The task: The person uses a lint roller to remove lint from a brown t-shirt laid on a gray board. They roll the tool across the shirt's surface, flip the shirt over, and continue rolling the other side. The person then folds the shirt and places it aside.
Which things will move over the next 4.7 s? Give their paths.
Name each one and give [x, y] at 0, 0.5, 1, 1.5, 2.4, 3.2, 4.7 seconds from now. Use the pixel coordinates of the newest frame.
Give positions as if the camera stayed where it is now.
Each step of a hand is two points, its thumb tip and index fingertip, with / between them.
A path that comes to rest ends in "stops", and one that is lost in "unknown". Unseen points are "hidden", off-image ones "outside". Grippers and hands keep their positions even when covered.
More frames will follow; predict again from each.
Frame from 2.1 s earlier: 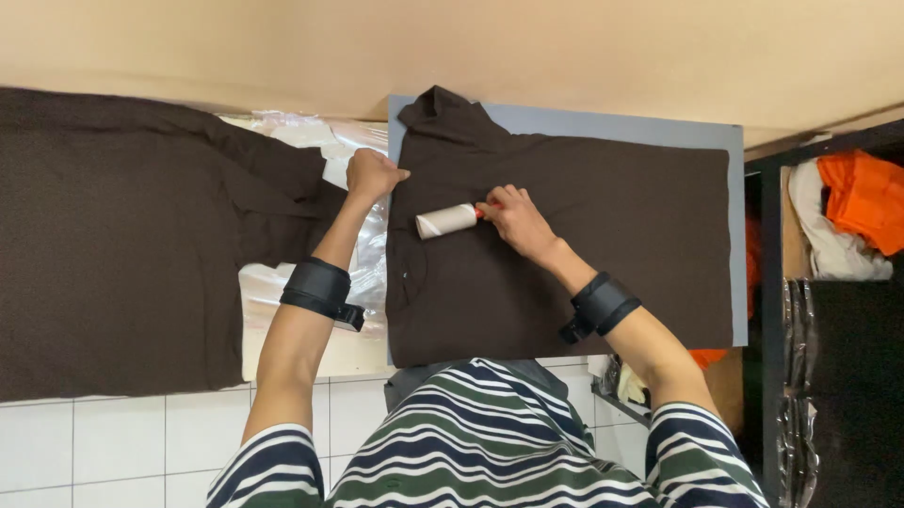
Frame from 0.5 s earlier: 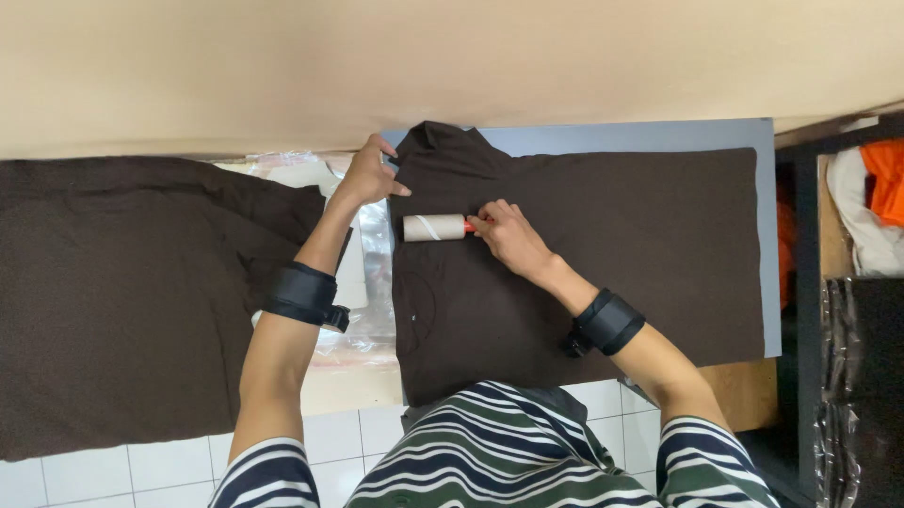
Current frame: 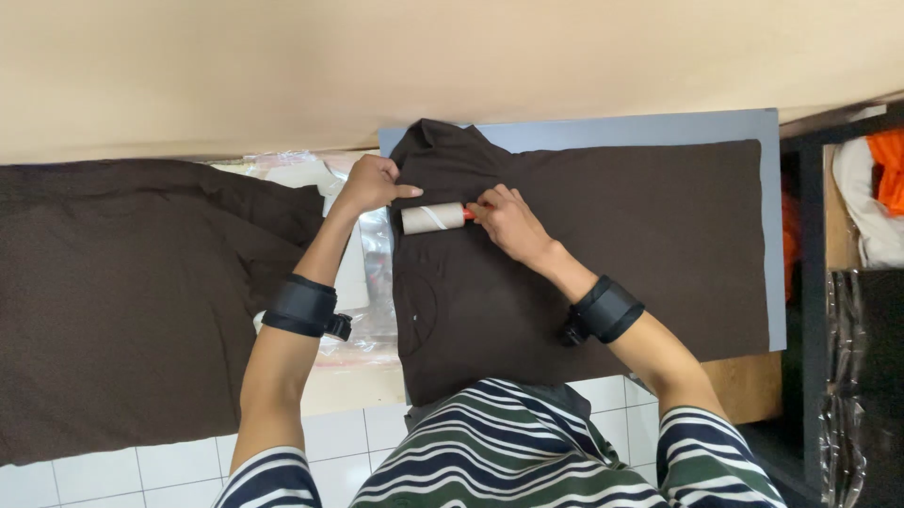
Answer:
lint roller with red handle: [439, 217] [439, 230] [427, 207] [422, 199] [412, 267] [400, 212] [433, 303]
brown t-shirt: [579, 258] [579, 261] [575, 259] [572, 258] [573, 267] [578, 282] [588, 261]
left hand: [415, 192]/[391, 185] [402, 201]/[386, 186] [407, 179]/[389, 173] [407, 179]/[384, 173] [397, 165]/[375, 165] [388, 173]/[370, 168] [396, 146]/[379, 151]
right hand: [480, 220]/[469, 206] [481, 232]/[468, 216] [471, 214]/[456, 198] [461, 214]/[449, 198] [457, 267]/[441, 254] [447, 223]/[437, 212] [471, 324]/[466, 307]

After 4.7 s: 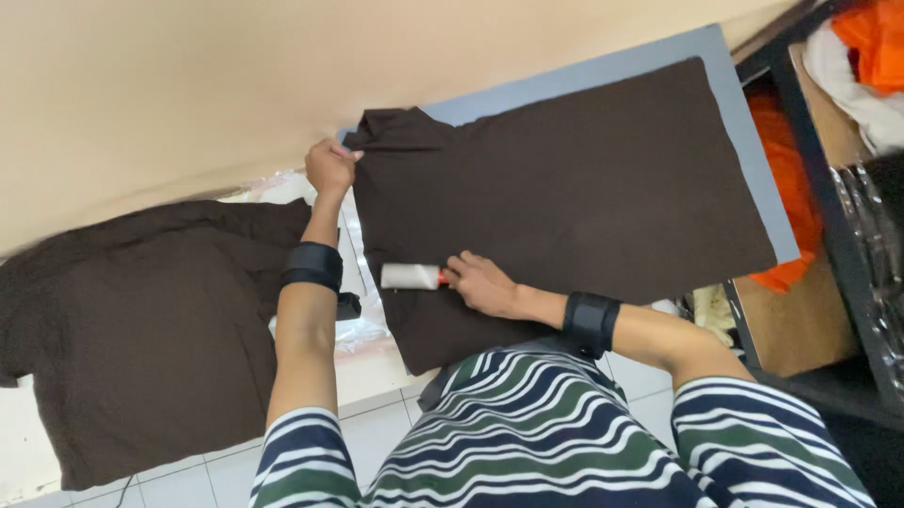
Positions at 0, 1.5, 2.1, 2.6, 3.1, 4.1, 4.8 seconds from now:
lint roller with red handle: [417, 277] [715, 269] [738, 296] [693, 288] [724, 254] [670, 190] [661, 157]
brown t-shirt: [558, 212] [638, 219] stops
left hand: [362, 158]/[348, 165] [573, 314]/[538, 271] [596, 302]/[553, 264] [593, 309]/[549, 271] [594, 312]/[554, 273] [581, 230]/[554, 189] [571, 203]/[540, 163]
right hand: [456, 288]/[447, 273] [730, 305]/[733, 295] [760, 331]/[758, 318] [734, 319]/[730, 303] [751, 293]/[749, 282] [704, 220]/[700, 215] [690, 189]/[685, 182]

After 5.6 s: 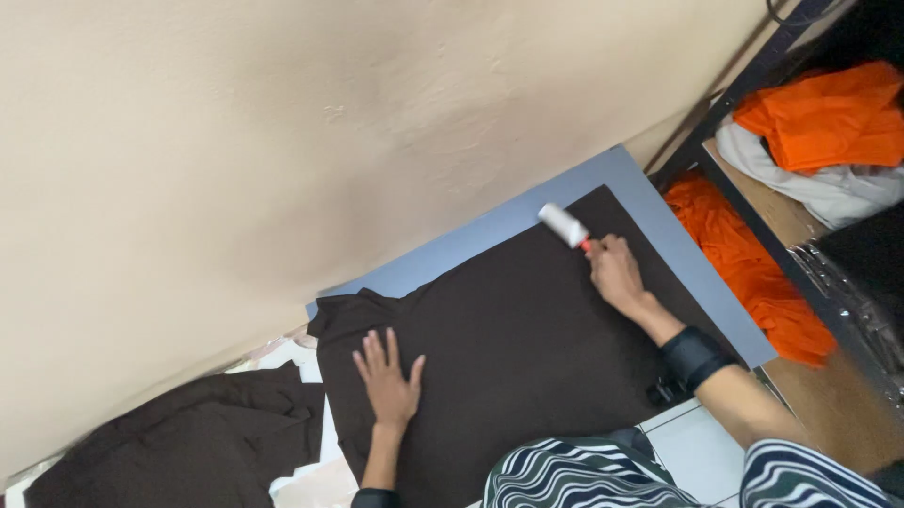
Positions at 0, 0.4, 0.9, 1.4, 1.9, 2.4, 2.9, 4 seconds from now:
lint roller with red handle: [566, 227] [518, 261] [505, 242] [342, 480] [276, 437] [292, 429] [372, 440] [437, 308]
brown t-shirt: [516, 353] [516, 353] [516, 353] [449, 369] [433, 384] [442, 383] stops
left hand: [421, 358]/[386, 330] [414, 350]/[372, 335] [300, 371]/[249, 366] [270, 359]/[257, 367] [264, 361]/[252, 369] [270, 360]/[254, 368] [314, 367]/[295, 355] [415, 340]/[373, 310]
right hand: [591, 254]/[594, 252] [551, 288]/[549, 283] [525, 264]/[530, 259] [386, 441]/[361, 439] [326, 420]/[309, 410] [338, 425]/[328, 413] [417, 439]/[412, 430] [464, 325]/[468, 320]

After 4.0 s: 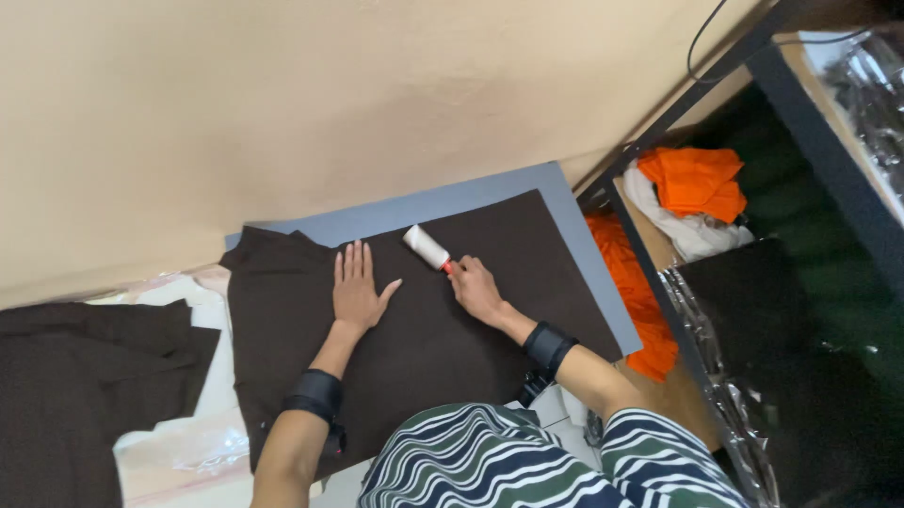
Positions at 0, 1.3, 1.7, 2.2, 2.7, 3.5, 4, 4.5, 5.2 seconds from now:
lint roller with red handle: [429, 250] [541, 127] [532, 139] [517, 137] stops
brown t-shirt: [417, 325] [417, 325] [421, 301] [410, 309] [474, 277] [487, 268] [494, 277] [464, 286] [406, 347]
left hand: [400, 280]/[363, 243] [253, 396]/[233, 407] [266, 422]/[255, 436] [276, 447]/[270, 462] [493, 344]/[491, 337] [386, 322]/[385, 298] [329, 275]/[331, 259] [278, 254]/[263, 248] [153, 243]/[145, 248]
right hand: [449, 274]/[452, 271] [539, 122]/[545, 119] [533, 128]/[535, 123] [489, 277]/[486, 264] [494, 343]/[486, 310] [538, 324]/[535, 304] [626, 267]/[628, 253] [676, 249]/[679, 244] [609, 148]/[620, 144]

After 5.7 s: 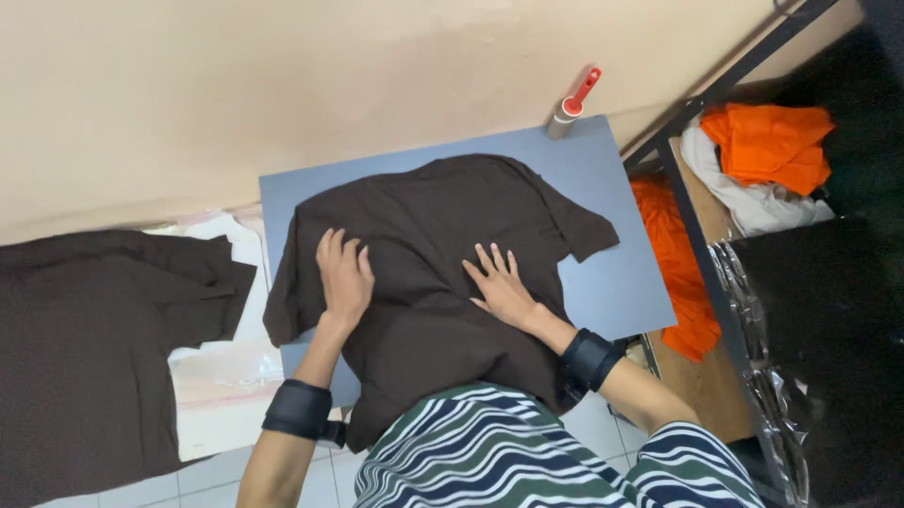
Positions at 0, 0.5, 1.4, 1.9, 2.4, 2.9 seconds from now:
brown t-shirt: [445, 289] [467, 295] [447, 313] [443, 315] [454, 302] [460, 293]
left hand: [364, 250]/[355, 240] [451, 260]/[415, 217] [440, 234]/[427, 221] [447, 208]/[439, 222] [441, 209]/[437, 203] [451, 195]/[443, 191]
right hand: [469, 296]/[467, 260] [544, 267]/[545, 245] [595, 221]/[596, 219] [554, 255]/[582, 227] [617, 220]/[616, 210] [683, 186]/[684, 177]

